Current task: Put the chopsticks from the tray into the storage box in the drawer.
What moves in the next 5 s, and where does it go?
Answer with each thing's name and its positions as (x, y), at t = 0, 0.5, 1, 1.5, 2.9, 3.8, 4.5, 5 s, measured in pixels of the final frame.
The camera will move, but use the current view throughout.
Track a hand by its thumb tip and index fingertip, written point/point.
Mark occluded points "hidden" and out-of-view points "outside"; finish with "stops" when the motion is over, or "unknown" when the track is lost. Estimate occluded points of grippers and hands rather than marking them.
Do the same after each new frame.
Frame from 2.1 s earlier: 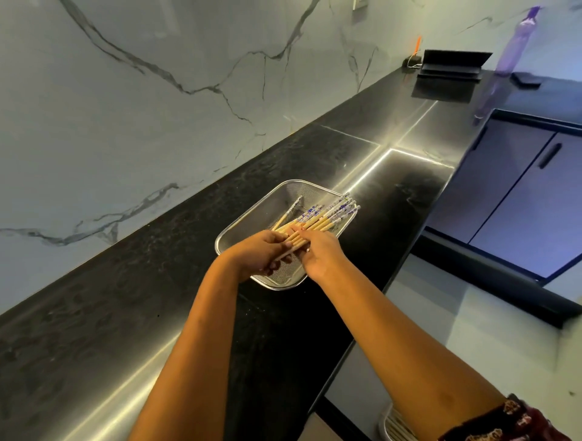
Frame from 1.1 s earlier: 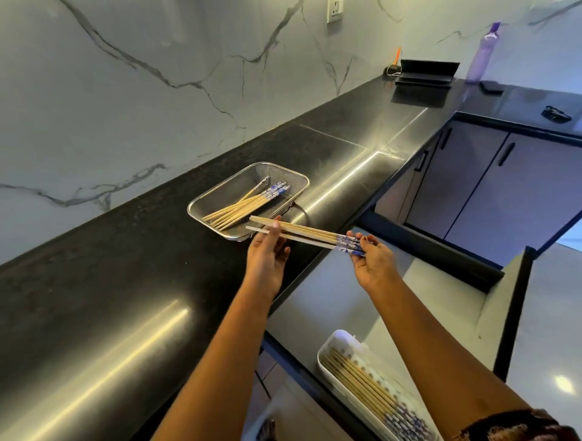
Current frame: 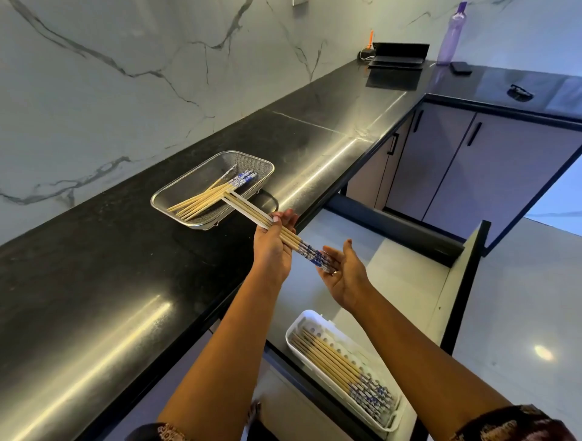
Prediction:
bunch of wooden chopsticks with blue patterned ends: (281, 232) (280, 245) (291, 265) (310, 286) (332, 365) (332, 361) (335, 360) (340, 364)
left hand: (278, 218)/(283, 214) (284, 235)/(290, 232) (288, 248)/(296, 246) (294, 254)/(300, 247) (290, 329)/(298, 319) (289, 333)/(295, 320) (314, 352)/(323, 332) (320, 356)/(330, 335)
right hand: (345, 241)/(321, 249) (301, 258)/(304, 262) (298, 280)/(300, 281) (319, 307)/(319, 310) (336, 348)/(336, 354) (334, 358)/(335, 354) (343, 357)/(342, 345) (351, 368)/(348, 351)

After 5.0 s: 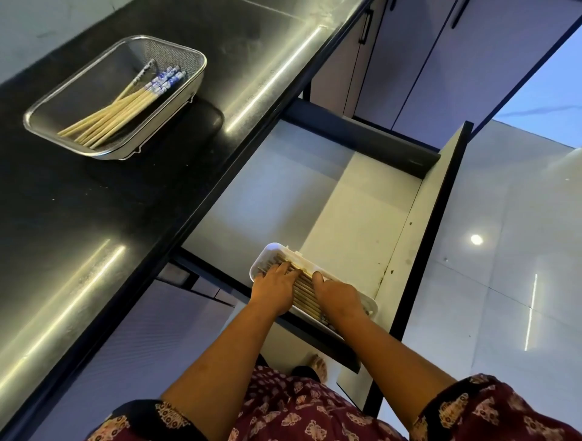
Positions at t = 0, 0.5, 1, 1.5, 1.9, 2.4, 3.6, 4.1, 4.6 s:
bunch of wooden chopsticks with blue patterned ends: hidden hidden hidden hidden hidden (125, 100) (121, 97) (110, 69) (137, 81)
left hand: (289, 286)/(298, 264) (293, 288)/(292, 274) (276, 275)/(283, 263) (197, 199)/(201, 187) (115, 131)/(119, 124) (86, 116)/(101, 109) (99, 115)/(108, 114) (90, 92)/(97, 78) (87, 99)/(86, 73)
right hand: (321, 293)/(318, 277) (320, 302)/(316, 284) (302, 285)/(298, 278) (215, 209)/(210, 208) (127, 128)/(119, 127) (119, 104)/(136, 106) (116, 109)/(122, 110) (103, 72)/(101, 72) (150, 69)/(143, 66)

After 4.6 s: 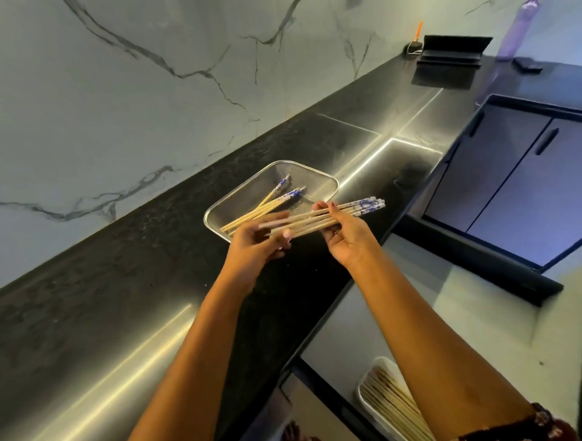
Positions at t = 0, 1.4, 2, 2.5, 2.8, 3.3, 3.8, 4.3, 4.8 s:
bunch of wooden chopsticks with blue patterned ends: (320, 217) (372, 369) (377, 369) (398, 385) (425, 405) (433, 426) (423, 440) (422, 426) (424, 428)
left hand: (292, 233)/(292, 212) (374, 349)/(386, 348) (384, 350)/(393, 351) (406, 362)/(419, 366) (426, 377)/(449, 379) (420, 395)/(413, 388) (374, 419)/(368, 384) (374, 428)/(360, 380) (374, 429)/(360, 379)
right hand: (324, 205)/(321, 203) (485, 373)/(440, 362) (486, 373)/(441, 368) (427, 398)/(415, 381) (425, 398)/(413, 390) (427, 422)/(423, 421) outside (420, 435)/(411, 429) (419, 439)/(415, 440)

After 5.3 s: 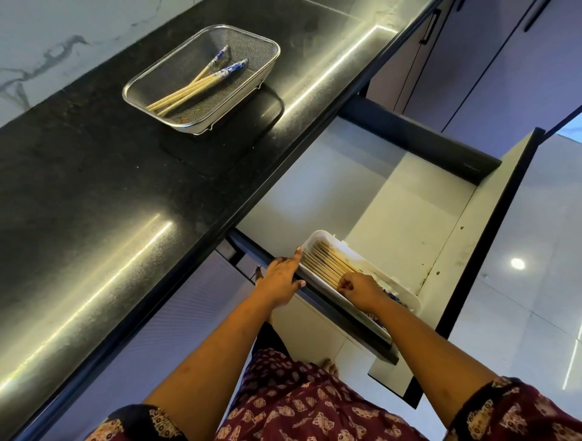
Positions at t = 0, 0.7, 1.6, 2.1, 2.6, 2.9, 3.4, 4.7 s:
small bunch of wooden chopsticks with blue patterned ends: (197, 86) (197, 86) (201, 80) (203, 83) (195, 73) (189, 75) (242, 127) (294, 201)
left hand: (304, 281)/(298, 245) (263, 185)/(267, 171) (181, 81)/(187, 83) (188, 92)/(200, 85) (175, 67)/(177, 63) (176, 51)/(189, 56) (232, 94)/(240, 93) (267, 169)/(268, 163)
right hand: (340, 289)/(337, 289) (286, 192)/(277, 191) (193, 85)/(192, 91) (192, 87)/(190, 89) (184, 69)/(181, 69) (178, 70)/(170, 66) (228, 126)/(225, 127) (358, 220)/(338, 230)

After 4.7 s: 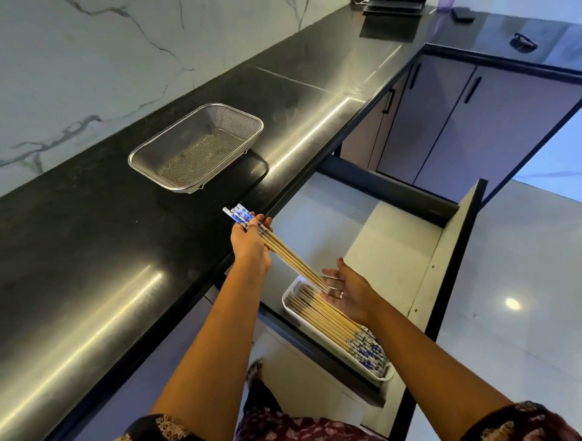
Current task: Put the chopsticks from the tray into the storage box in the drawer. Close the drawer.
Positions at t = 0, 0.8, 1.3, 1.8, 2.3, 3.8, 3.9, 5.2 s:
small bunch of wooden chopsticks with blue patterned ends: (277, 247) (289, 249) (282, 243) (311, 243) (343, 300) (330, 316) (331, 316) (336, 318)
left hand: (253, 220)/(254, 215) (276, 229)/(272, 219) (259, 230)/(256, 227) (283, 249)/(283, 249) (277, 291)/(276, 282) (287, 300)/(286, 280) (286, 300)/(284, 277) (306, 313)/(290, 283)
right hand: (335, 262)/(319, 273) (340, 261)/(321, 272) (334, 256)/(310, 263) (320, 230)/(309, 230) (323, 300)/(327, 303) (320, 317)/(322, 310) (322, 312)/(321, 308) (335, 326)/(339, 327)

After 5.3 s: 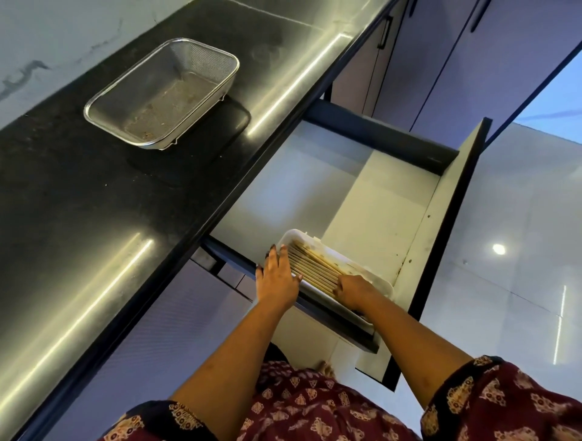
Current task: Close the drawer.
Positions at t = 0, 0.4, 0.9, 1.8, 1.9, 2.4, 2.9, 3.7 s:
kitchen drawer with black trim: (347, 216) (347, 216) (347, 216) (380, 231) (384, 230) (377, 219) (325, 185) (278, 181)
left hand: (300, 271)/(280, 241) (297, 283)/(275, 251) (323, 320)/(298, 285) (365, 352)/(362, 360) (365, 366)/(363, 371) (345, 377)/(351, 366) (268, 308)/(290, 319) (199, 212)/(224, 224)
right hand: (333, 287)/(337, 288) (341, 293)/(342, 293) (362, 300)/(362, 289) (420, 303)/(427, 273) (423, 293)/(423, 277) (430, 229)/(408, 241) (364, 163)/(354, 185) (274, 133)/(269, 167)

